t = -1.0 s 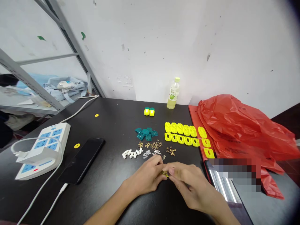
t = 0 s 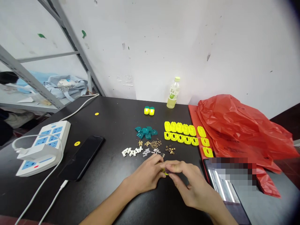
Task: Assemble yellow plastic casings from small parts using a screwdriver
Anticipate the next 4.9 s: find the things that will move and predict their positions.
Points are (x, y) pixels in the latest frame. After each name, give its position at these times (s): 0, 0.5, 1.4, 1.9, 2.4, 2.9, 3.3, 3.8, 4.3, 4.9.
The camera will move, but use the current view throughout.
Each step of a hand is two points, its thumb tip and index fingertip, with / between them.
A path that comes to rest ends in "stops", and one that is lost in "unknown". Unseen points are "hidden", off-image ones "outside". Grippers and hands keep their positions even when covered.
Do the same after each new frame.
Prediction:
purple-handled screwdriver: (168, 170) (169, 165) (170, 163) (169, 163) (170, 164) stops
right hand: (171, 178)/(165, 173) (173, 169)/(166, 159) (174, 166)/(169, 157) (174, 164)/(170, 157) (173, 166)/(171, 160) (174, 168)/(171, 160) (175, 165)/(171, 157) (175, 166)/(172, 157) stops

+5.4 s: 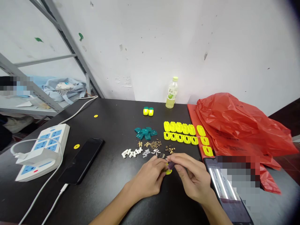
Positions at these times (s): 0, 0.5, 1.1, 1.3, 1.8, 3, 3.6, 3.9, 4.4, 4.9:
purple-handled screwdriver: (171, 165) (171, 166) (170, 168) (171, 168) (172, 165) (175, 162) (177, 163) (179, 159) (177, 160) (172, 161)
left hand: (164, 173)/(169, 174) (164, 172)/(168, 175) (164, 175)/(168, 175) (164, 175)/(169, 175) (165, 174)/(168, 176) (155, 151)/(157, 152) (157, 143)/(160, 143) (168, 178)/(170, 162) (171, 181)/(170, 168) (171, 179)/(167, 173)
right hand: (176, 168)/(170, 161) (175, 167)/(172, 159) (173, 172)/(169, 164) (177, 171)/(166, 163) (175, 168)/(171, 159) (180, 159)/(176, 152) (181, 158)/(177, 150) (185, 156)/(183, 146) (184, 157)/(183, 148) (173, 164)/(172, 158)

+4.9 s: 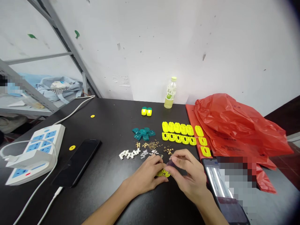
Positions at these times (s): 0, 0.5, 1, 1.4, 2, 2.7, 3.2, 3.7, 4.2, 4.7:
right hand: (171, 165)/(170, 161) (171, 166)/(172, 166) (171, 169)/(169, 169) (171, 166)/(168, 159) (172, 163)/(168, 155) (173, 165)/(169, 157) (172, 164)/(168, 155) (173, 165)/(168, 156) (175, 165)/(170, 157) (175, 166)/(171, 157)

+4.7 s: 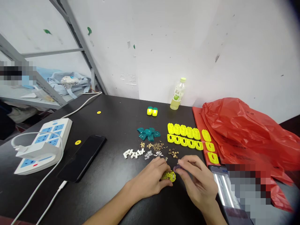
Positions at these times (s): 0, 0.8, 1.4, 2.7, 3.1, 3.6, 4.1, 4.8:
purple-handled screwdriver: (176, 168) (177, 168) (177, 169) (179, 166) (181, 165) (180, 165) (180, 166) (188, 162)
left hand: (173, 186)/(169, 177) (174, 187)/(171, 176) (173, 187)/(170, 176) (172, 187)/(170, 175) (169, 173)/(170, 177) (163, 161)/(166, 164) (162, 144)/(163, 146) (173, 185)/(174, 173)
right hand: (183, 170)/(180, 161) (182, 172)/(180, 162) (183, 172)/(182, 162) (185, 168)/(183, 157) (192, 165)/(190, 155) (185, 163)/(182, 153) (185, 162)/(181, 153) (201, 156)/(203, 147)

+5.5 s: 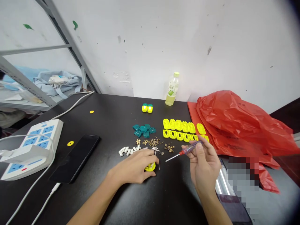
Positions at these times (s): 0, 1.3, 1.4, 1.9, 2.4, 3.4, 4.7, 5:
yellow plastic casing half: (150, 167) (142, 183) (142, 183) (142, 183) (142, 183) (147, 181) (149, 179) (155, 176)
purple-handled screwdriver: (183, 152) hidden hidden hidden (162, 168) (177, 169) (177, 174) (173, 163)
left hand: (153, 172)/(156, 166) (152, 159)/(152, 162) (154, 159)/(154, 162) (161, 155)/(160, 158) (156, 154)/(156, 157) (153, 191)/(151, 179) (162, 193)/(157, 160) (165, 184)/(158, 174)
right hand: (199, 144)/(199, 138) (163, 159)/(161, 161) (163, 157)/(161, 159) (170, 156)/(168, 157) (156, 169)/(156, 171) (170, 151)/(167, 149) (171, 151)/(168, 154) (184, 144)/(183, 147)

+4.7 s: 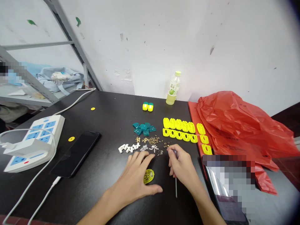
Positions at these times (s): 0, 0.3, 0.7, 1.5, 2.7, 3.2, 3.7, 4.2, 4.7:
yellow plastic casing half: (148, 176) (154, 173) (161, 170) (157, 170) (157, 169) (155, 169) (159, 179) (162, 170) (159, 169)
purple-handled screwdriver: (176, 172) (172, 161) (177, 161) (172, 159) (176, 158) (169, 165) (178, 175) hidden hidden
left hand: (160, 190)/(156, 158) (163, 182)/(157, 172) (167, 173)/(164, 168) (163, 168)/(162, 169) (161, 154)/(166, 170) (163, 163)/(165, 166) (151, 147)/(159, 146) (152, 152)/(156, 138) (152, 153)/(157, 140)
right hand: (170, 150)/(167, 153) (184, 142)/(183, 146) (183, 150)/(184, 149) (180, 149)/(182, 152) (188, 147)/(189, 147) (156, 167)/(156, 165) (169, 185)/(170, 182) (165, 177)/(164, 174) (152, 162)/(148, 163)

